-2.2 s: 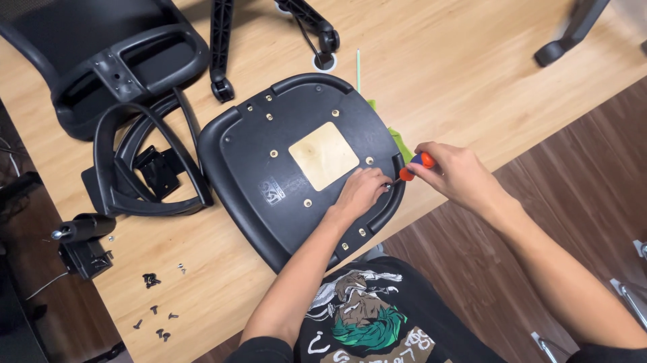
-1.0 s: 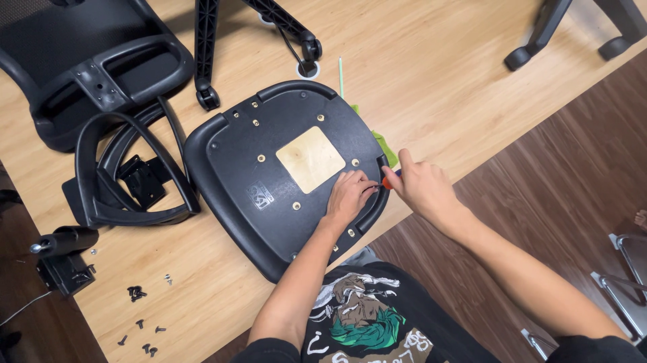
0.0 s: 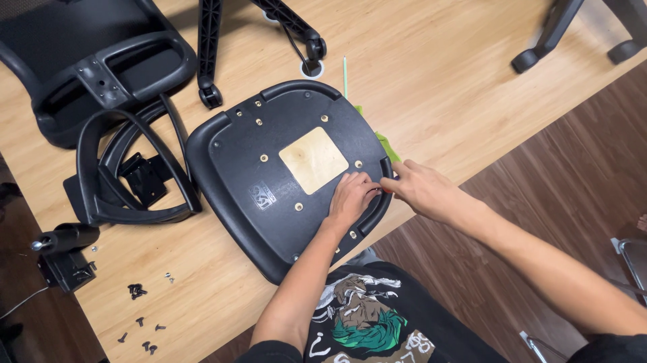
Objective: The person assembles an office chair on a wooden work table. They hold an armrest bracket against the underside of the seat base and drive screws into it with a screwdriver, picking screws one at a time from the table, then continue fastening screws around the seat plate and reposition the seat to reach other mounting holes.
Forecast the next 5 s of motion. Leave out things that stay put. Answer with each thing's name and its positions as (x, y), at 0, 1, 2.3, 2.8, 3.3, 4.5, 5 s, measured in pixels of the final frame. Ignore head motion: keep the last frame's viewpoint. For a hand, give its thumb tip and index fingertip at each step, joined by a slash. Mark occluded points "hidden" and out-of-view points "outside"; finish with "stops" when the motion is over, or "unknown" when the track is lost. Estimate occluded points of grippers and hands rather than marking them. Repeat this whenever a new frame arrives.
right hand: (397, 192)/(390, 183) (410, 193)/(394, 179) (393, 185)/(405, 166) (391, 193)/(395, 182) (384, 194)/(396, 175) (395, 180)/(411, 172) (401, 199)/(394, 182)

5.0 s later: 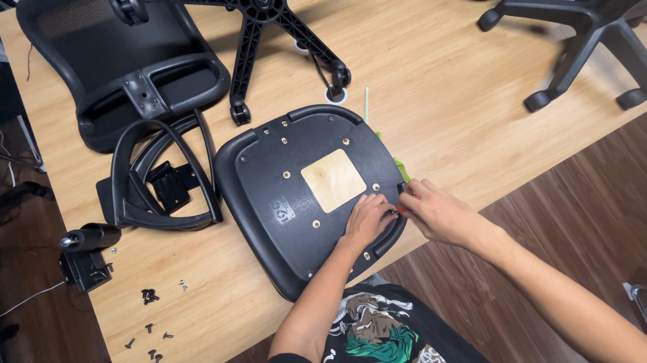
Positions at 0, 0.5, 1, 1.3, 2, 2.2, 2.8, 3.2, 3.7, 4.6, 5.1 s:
right hand: (411, 220)/(404, 203) (406, 205)/(418, 196) (403, 211)/(403, 195) (408, 202)/(419, 196) (407, 195)/(417, 180) (409, 197)/(418, 184) (414, 214)/(404, 208) (410, 192)/(425, 187) (409, 219)/(397, 210) (404, 214)/(400, 192) (398, 212)/(398, 192)

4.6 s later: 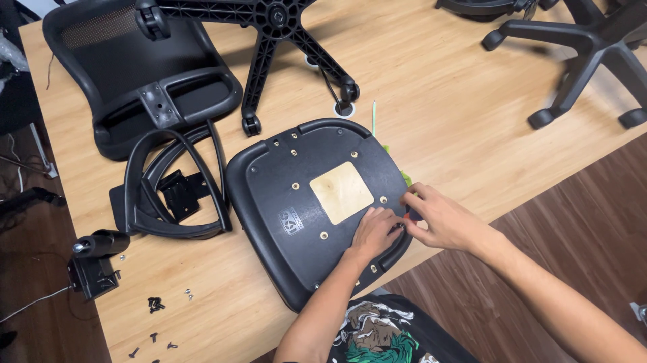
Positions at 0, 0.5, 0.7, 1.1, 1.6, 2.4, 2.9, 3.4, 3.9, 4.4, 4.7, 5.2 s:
orange and blue screwdriver: (410, 216) (407, 212) (401, 208) (401, 215) (390, 202) (229, 246) (217, 275) (233, 260) (262, 232) (290, 220) (280, 228) (278, 238)
small silver screw: hidden hidden hidden hidden (382, 207) (204, 259) (198, 266) (193, 271) (188, 276) stops
left hand: (401, 230)/(399, 223) (400, 230)/(398, 222) (401, 229)/(398, 222) (405, 229)/(400, 221) (385, 214)/(381, 209) (202, 261)/(198, 258) (208, 291)/(203, 288) (204, 282)/(199, 276) (223, 240)/(222, 235) (260, 244)/(226, 225) (261, 243)/(230, 228) (271, 246)/(235, 229)
right hand: (408, 223)/(404, 201) (402, 221)/(402, 201) (397, 222)/(393, 199) (400, 220)/(391, 209) (390, 206)/(388, 193) (243, 249)/(237, 234) (227, 276)/(222, 261) (246, 262)/(241, 247) (274, 235)/(270, 221) (299, 225)/(298, 211) (290, 233)/(288, 217) (284, 246)/(288, 230)

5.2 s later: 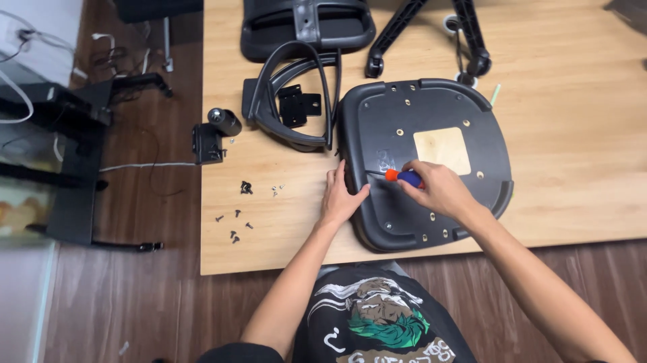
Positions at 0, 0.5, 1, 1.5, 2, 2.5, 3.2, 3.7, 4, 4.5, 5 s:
orange and blue screwdriver: (395, 175) (416, 221) (413, 241) (410, 243) (409, 242) (405, 242) (401, 241) (394, 229) (390, 230) stops
left hand: (368, 186)/(340, 158) (376, 208)/(347, 183) (380, 222)/(343, 189) (382, 225)/(341, 194) stops
right hand: (401, 184)/(406, 172) (421, 230)/(428, 218) (416, 247)/(427, 238) (412, 250)/(423, 241) (411, 245)/(426, 242) (407, 245)/(421, 244) (403, 243)/(416, 241) (395, 215)/(413, 231) (386, 220)/(406, 228) (383, 225)/(404, 229) (400, 241)/(385, 230)

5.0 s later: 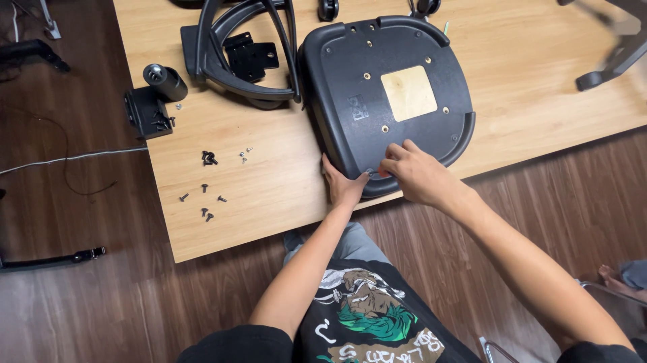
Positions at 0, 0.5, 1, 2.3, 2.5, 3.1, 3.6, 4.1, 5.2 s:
right hand: (400, 177)/(385, 170) (387, 158)/(404, 163) (390, 180)/(381, 167) (384, 165)/(402, 158) (384, 168)/(396, 162) (381, 164)/(395, 155) (396, 178)/(386, 172) (389, 163)/(404, 164) (387, 159)/(403, 157)

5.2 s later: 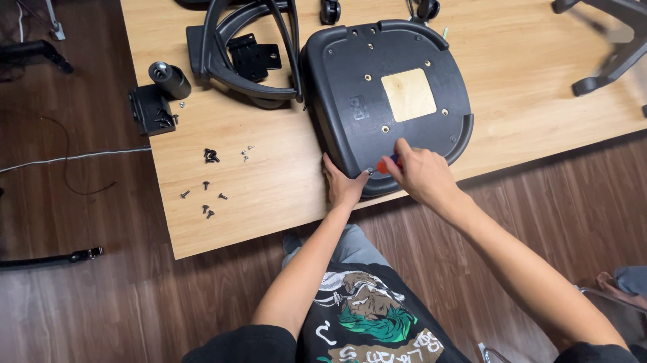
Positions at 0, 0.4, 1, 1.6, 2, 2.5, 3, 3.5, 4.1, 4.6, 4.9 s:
left hand: (369, 173)/(322, 153) (370, 172)/(322, 153) (369, 173)/(322, 153) (368, 173)/(322, 153) (368, 171)/(321, 152) (369, 171)/(321, 151) (369, 170)/(321, 151) (370, 171)/(321, 151) (365, 170)/(366, 145) (370, 162)/(370, 168) (370, 163)/(369, 169)
right hand: (386, 159)/(402, 157) (391, 181)/(384, 171) (390, 169)/(396, 157) (387, 159)/(399, 152) (400, 174)/(385, 169) (382, 171)/(385, 150) (392, 170)/(389, 160) (387, 163)/(400, 156) (394, 172)/(388, 155) (403, 177)/(391, 160) (398, 164)/(409, 157)

